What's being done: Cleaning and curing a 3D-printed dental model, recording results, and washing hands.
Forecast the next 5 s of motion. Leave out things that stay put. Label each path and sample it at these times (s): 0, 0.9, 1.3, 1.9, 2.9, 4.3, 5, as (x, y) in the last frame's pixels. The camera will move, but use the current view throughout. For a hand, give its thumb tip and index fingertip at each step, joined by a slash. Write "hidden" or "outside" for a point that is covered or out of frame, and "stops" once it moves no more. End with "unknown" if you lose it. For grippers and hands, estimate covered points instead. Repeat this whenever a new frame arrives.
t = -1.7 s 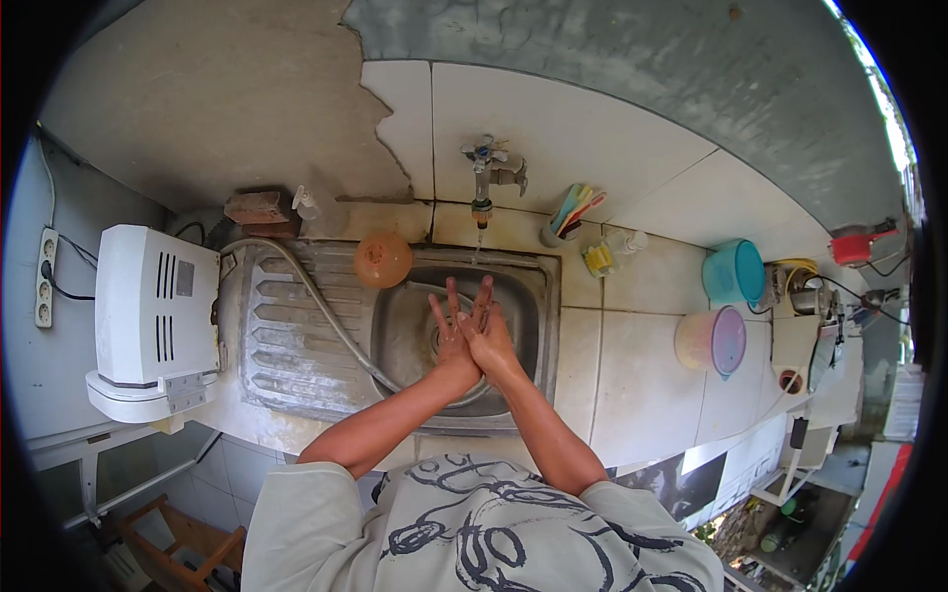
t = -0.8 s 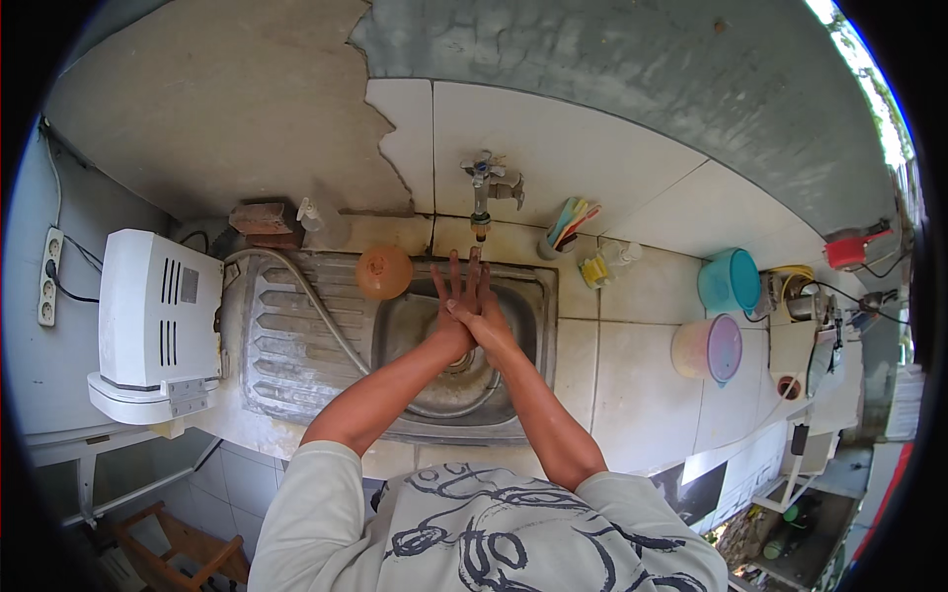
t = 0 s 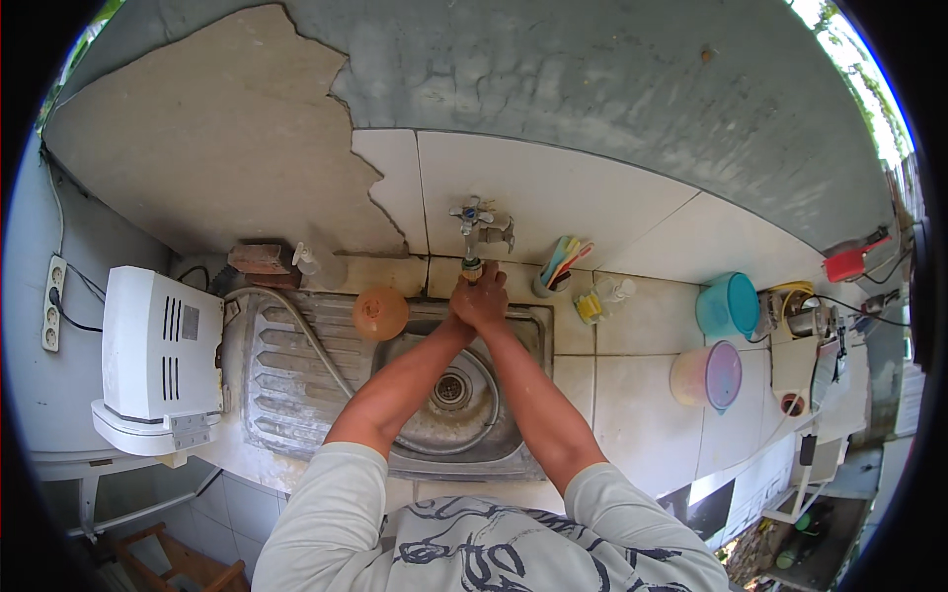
left hand: (503, 290)/(507, 274) (431, 273)/(453, 252) (403, 308)/(418, 265) (472, 311)/(474, 268) (418, 279)/(432, 262) (485, 318)/(498, 325) (560, 284)/(577, 291)
right hand: (455, 286)/(476, 262) (424, 304)/(433, 275) (426, 289)/(446, 274) (426, 302)/(439, 273) (437, 283)/(436, 271) (532, 328)/(529, 318) (576, 321)/(596, 283)

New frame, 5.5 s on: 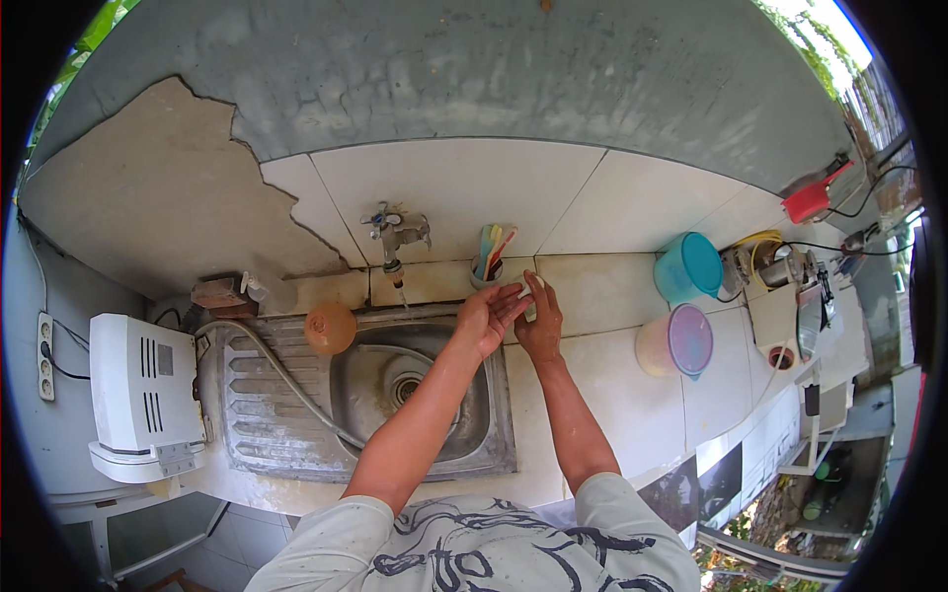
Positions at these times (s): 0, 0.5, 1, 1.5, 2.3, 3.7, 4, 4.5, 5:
left hand: (493, 284)/(513, 287) (496, 288)/(518, 290) (468, 341)/(495, 337) (441, 358)/(434, 342) (410, 364)/(421, 381) (400, 361)/(387, 335) (392, 388)/(395, 343) (389, 344)/(389, 320) (360, 357)/(392, 327)
right hand: (522, 304)/(528, 271) (524, 307)/(542, 267) (498, 341)/(458, 330) (458, 344)/(430, 340) (427, 375)/(421, 372) (390, 350)/(370, 351) (406, 347)/(388, 332) (355, 392)/(360, 367) (376, 343)/(386, 331)

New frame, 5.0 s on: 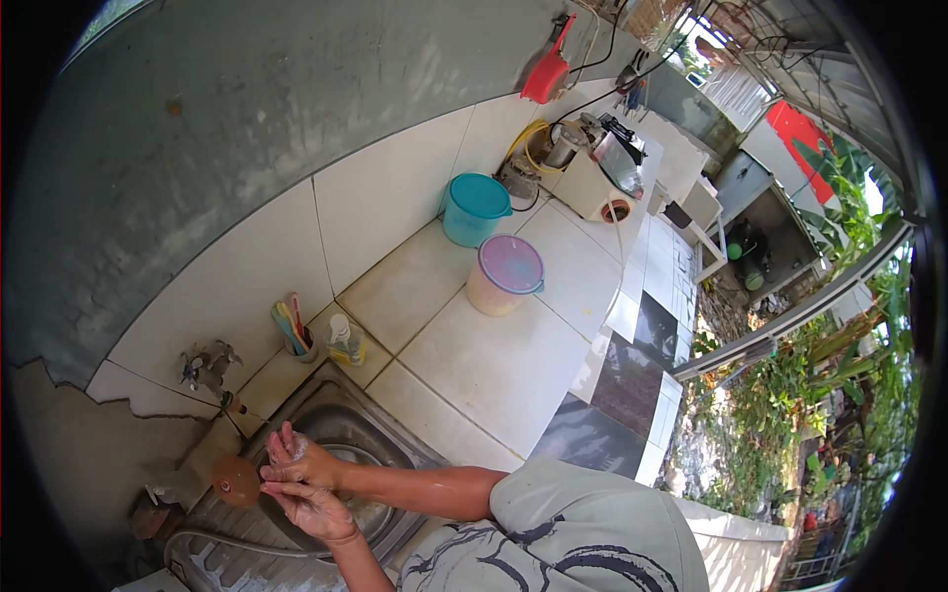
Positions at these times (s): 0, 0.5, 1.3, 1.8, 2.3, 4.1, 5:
left hand: (267, 489)/(269, 447) (313, 475)/(308, 460) (367, 480)/(341, 449) (327, 475)/(311, 454) (364, 447)/(345, 420) (295, 471)/(295, 449) (260, 421)/(252, 410)
right hand: (266, 470)/(267, 453) (291, 491)/(288, 479) (299, 504)/(309, 483) (299, 506)/(297, 489) (322, 469)/(331, 468) (311, 502)/(303, 508) (264, 428)/(269, 423)

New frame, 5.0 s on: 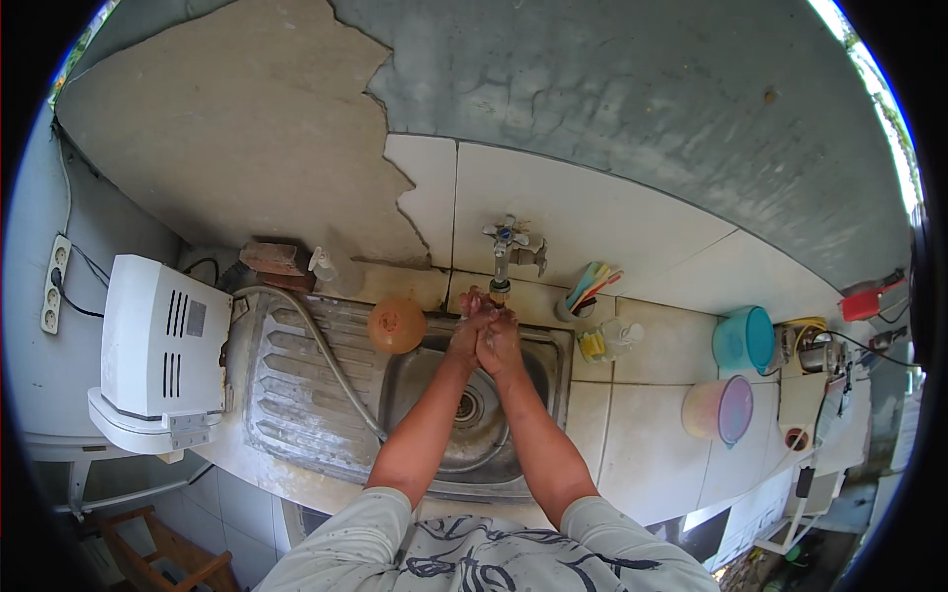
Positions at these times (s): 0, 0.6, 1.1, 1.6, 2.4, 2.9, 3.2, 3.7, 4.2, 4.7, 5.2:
left hand: (492, 311)/(494, 296) (499, 331)/(511, 312) (518, 293)/(509, 290) (542, 320)/(537, 296) (519, 328)/(526, 298) (531, 341)/(532, 298) (534, 339)/(535, 300) (542, 345)/(547, 306) (545, 347)/(548, 310) (529, 335)/(520, 312) (514, 301)/(512, 291)
right hand: (478, 314)/(484, 314) (502, 263)/(485, 254) (507, 304)/(504, 290) (494, 318)/(535, 287) (497, 312)/(541, 293) (497, 302)/(516, 285) (494, 323)/(505, 297) (485, 327)/(500, 294) (498, 299)/(509, 286) (492, 277)/(496, 271) (498, 300)/(489, 290)

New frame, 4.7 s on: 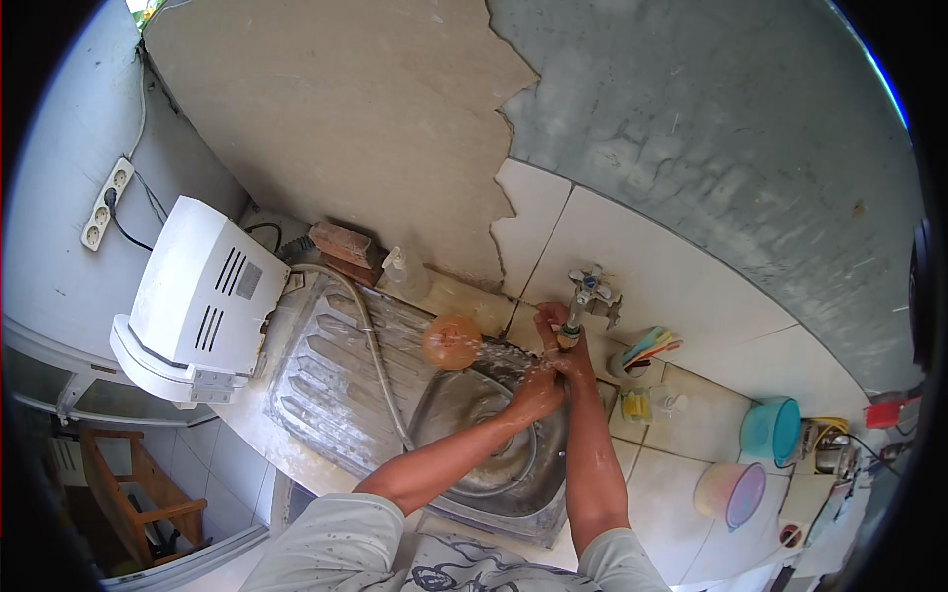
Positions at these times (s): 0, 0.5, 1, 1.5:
left hand: (562, 377)/(558, 353) (556, 341)/(556, 330) (545, 333)/(554, 318) (558, 349)/(570, 340)
right hand: (540, 313)/(544, 307) (542, 338)/(535, 325) (552, 339)/(547, 322) (566, 302)/(550, 290)

